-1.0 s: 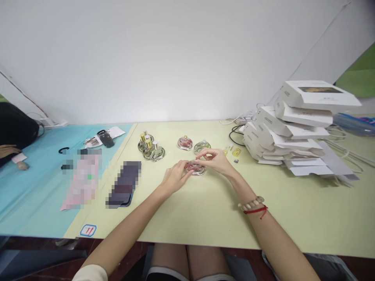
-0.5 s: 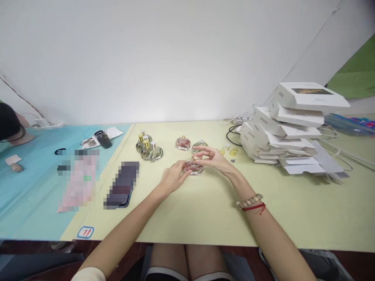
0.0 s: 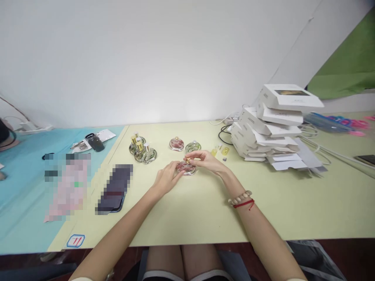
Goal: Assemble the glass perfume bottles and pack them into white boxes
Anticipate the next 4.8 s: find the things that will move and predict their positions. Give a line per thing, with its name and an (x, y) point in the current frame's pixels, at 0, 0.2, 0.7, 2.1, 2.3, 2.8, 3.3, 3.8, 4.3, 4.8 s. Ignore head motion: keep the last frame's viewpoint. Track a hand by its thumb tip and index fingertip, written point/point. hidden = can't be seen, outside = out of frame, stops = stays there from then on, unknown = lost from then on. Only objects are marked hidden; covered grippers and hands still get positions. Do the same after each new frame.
pink glass perfume bottle: (186, 169) (187, 168) (186, 167) (187, 167) (187, 168) (187, 168) (186, 168) (160, 157) stops
gold bottle cap: (225, 150) (225, 150) (225, 150) hidden (224, 151) (189, 157) (188, 159) (159, 151) stops
left hand: (184, 171)/(182, 165) (184, 171)/(183, 165) (184, 171)/(182, 165) (184, 171)/(183, 165) (183, 171)/(183, 165) (184, 171)/(183, 164) (183, 172)/(181, 168) (160, 163)/(155, 156) (171, 168)/(174, 163) (134, 154)/(130, 149)
right hand: (190, 163)/(185, 158) (198, 153)/(193, 147) (223, 159)/(225, 160) (217, 158)/(220, 155) (226, 148)/(228, 145) (190, 155)/(187, 150) (185, 164)/(183, 156) (209, 145)/(212, 137) (193, 157)/(194, 151) (201, 154)/(202, 146)

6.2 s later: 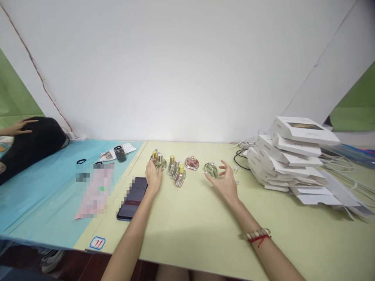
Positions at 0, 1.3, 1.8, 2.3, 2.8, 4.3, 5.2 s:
pink glass perfume bottle: (180, 177) (180, 177) (180, 177) (180, 177) (187, 175) (191, 184) (190, 175)
green glass perfume bottle with silver cap: (159, 163) (187, 190) (188, 191) (194, 187) (202, 178) hidden hidden
gold bottle cap: (182, 169) (182, 169) (182, 169) (182, 169) (187, 167) hidden (192, 169)
left hand: (160, 168)/(157, 162) (193, 197)/(193, 189) (194, 196)/(197, 188) (183, 179)/(179, 172) (192, 179)/(185, 170) (197, 187)/(196, 182) (177, 177)/(174, 170)
right hand: (208, 174)/(223, 161) (192, 182)/(186, 178) (188, 185)/(185, 182) (193, 190)/(192, 176) (198, 178)/(202, 163) (193, 178)/(188, 176) (194, 180)/(186, 172)

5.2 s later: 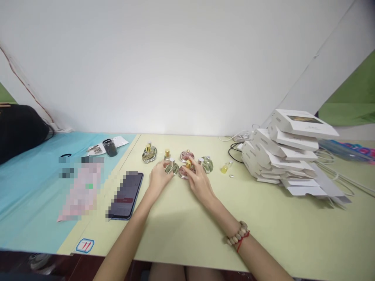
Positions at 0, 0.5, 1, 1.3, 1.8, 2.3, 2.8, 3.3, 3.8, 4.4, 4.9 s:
green glass perfume bottle with silver cap: (172, 168) (181, 183) (183, 183) (182, 184) (170, 168) (181, 167) stops
yellowish glass perfume bottle with gold cap: (167, 158) (167, 158) (167, 158) (167, 158) (167, 158) (170, 157) (168, 158) (169, 172) (185, 185) (187, 184) (182, 180)
left hand: (172, 172)/(170, 165) (185, 189)/(183, 183) (185, 189)/(183, 183) (183, 190)/(183, 183) (175, 173)/(169, 170) (170, 166)/(166, 154) (169, 163)/(166, 160) (170, 177)/(169, 173) (182, 188)/(186, 181) (182, 189)/(188, 182) (178, 186)/(179, 181)
right hand: (190, 175)/(182, 167) (183, 178)/(179, 172) (185, 179)/(181, 172) (182, 181)/(177, 174) (194, 174)/(190, 171) (193, 177)/(189, 172) (194, 176)/(189, 171) (186, 181)/(185, 169) (188, 177)/(183, 173) (192, 174)/(186, 170) (185, 185)/(183, 170)

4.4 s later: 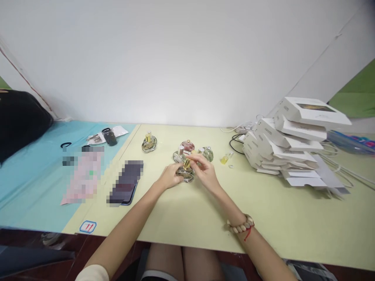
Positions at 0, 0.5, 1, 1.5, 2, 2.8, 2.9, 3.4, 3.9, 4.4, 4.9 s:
yellowish glass perfume bottle with gold cap: (185, 173) (181, 169) (165, 156) (174, 154) stops
yellowish glass perfume bottle with gold cap: (149, 144) (149, 144) (149, 144) (150, 145) (161, 167) (185, 173) (186, 173) (185, 177) (183, 178) (187, 174) (164, 170)
gold bottle cap: (148, 138) (148, 138) (148, 138) (148, 138) (160, 163) (191, 159) (189, 162) (195, 156) (206, 172) (191, 165) (164, 163)
left hand: (181, 178)/(186, 171) (176, 175)/(178, 170) (168, 165)/(164, 154) (154, 149)/(145, 139) (164, 172)/(163, 171) (187, 184)/(187, 179) (188, 184)/(187, 179) (183, 183)/(186, 172) (183, 173)/(183, 173) (189, 177)/(189, 172) (167, 170)/(160, 168)
right hand: (191, 163)/(185, 159) (184, 174)/(182, 159) (183, 177)/(179, 167) (187, 172)/(183, 166) (181, 175)/(179, 163) (194, 162)/(190, 154) (193, 162)/(189, 154) (201, 156)/(197, 151) (204, 175)/(203, 170) (191, 168)/(187, 159) (185, 172)/(185, 152)

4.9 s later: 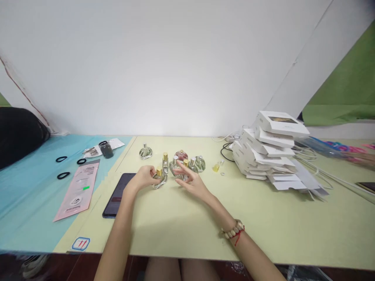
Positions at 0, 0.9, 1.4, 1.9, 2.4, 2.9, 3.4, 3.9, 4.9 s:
yellowish glass perfume bottle with gold cap: (159, 180) (161, 163) stops
green glass perfume bottle with silver cap: (145, 152) (147, 162) (177, 186) (182, 184) (183, 184) (187, 187) (188, 189) (190, 193) (191, 193)
gold bottle cap: (159, 173) (160, 156) stops
silver bottle cap: (145, 146) (146, 157) (181, 178) (193, 166) (234, 178) (230, 179) (226, 181) stops
small silver collar ring: (222, 173) (222, 173) (222, 173) (222, 173) (222, 173) (213, 176) (206, 182) (192, 181) (193, 184)
left hand: (162, 180)/(156, 178) (147, 164)/(144, 160) (180, 191)/(179, 185) (183, 189)/(182, 179) (183, 189)/(183, 179) (186, 193)/(187, 181) (190, 193)/(190, 183) (193, 196)/(193, 185) (192, 196)/(192, 185)
right hand: (179, 181)/(178, 162) (184, 174)/(181, 169) (177, 182)/(174, 174) (195, 164)/(192, 159) (227, 177)/(228, 177) (211, 178)/(210, 176) (208, 180)/(202, 181) (196, 184)/(193, 177) (196, 187)/(195, 180)

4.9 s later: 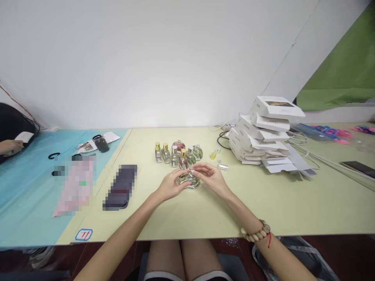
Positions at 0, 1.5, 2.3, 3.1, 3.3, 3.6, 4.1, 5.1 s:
yellowish glass perfume bottle with gold cap: (166, 155) (166, 155) (166, 155) (166, 155) (166, 155) (166, 155) (166, 155) (159, 152)
yellowish glass perfume bottle with gold cap: (158, 154) (158, 154) (158, 154) (158, 154) (158, 154) (158, 155) (152, 148) (150, 146)
green glass perfume bottle with silver cap: (189, 180) (192, 183) (192, 184) (145, 165) (143, 151) (146, 145) stops
gold bottle cap: (158, 146) (158, 146) (158, 146) (158, 146) (158, 146) (158, 146) (153, 142) (151, 141)
silver bottle cap: (223, 166) (210, 162) (195, 177) (145, 159) (142, 146) (145, 139) stops
left hand: (191, 183)/(191, 173) (190, 183)/(190, 172) (190, 184)/(190, 172) (150, 167)/(143, 167) (146, 153)/(141, 153) (156, 148)/(148, 143) (152, 152)/(147, 147) (165, 157)/(160, 143)
right hand: (194, 174)/(193, 168) (211, 159)/(205, 154) (195, 175)/(190, 170) (191, 191)/(186, 182) (184, 188)/(180, 182) (183, 188)/(180, 184) (184, 187)/(181, 183) (182, 167)/(190, 150)

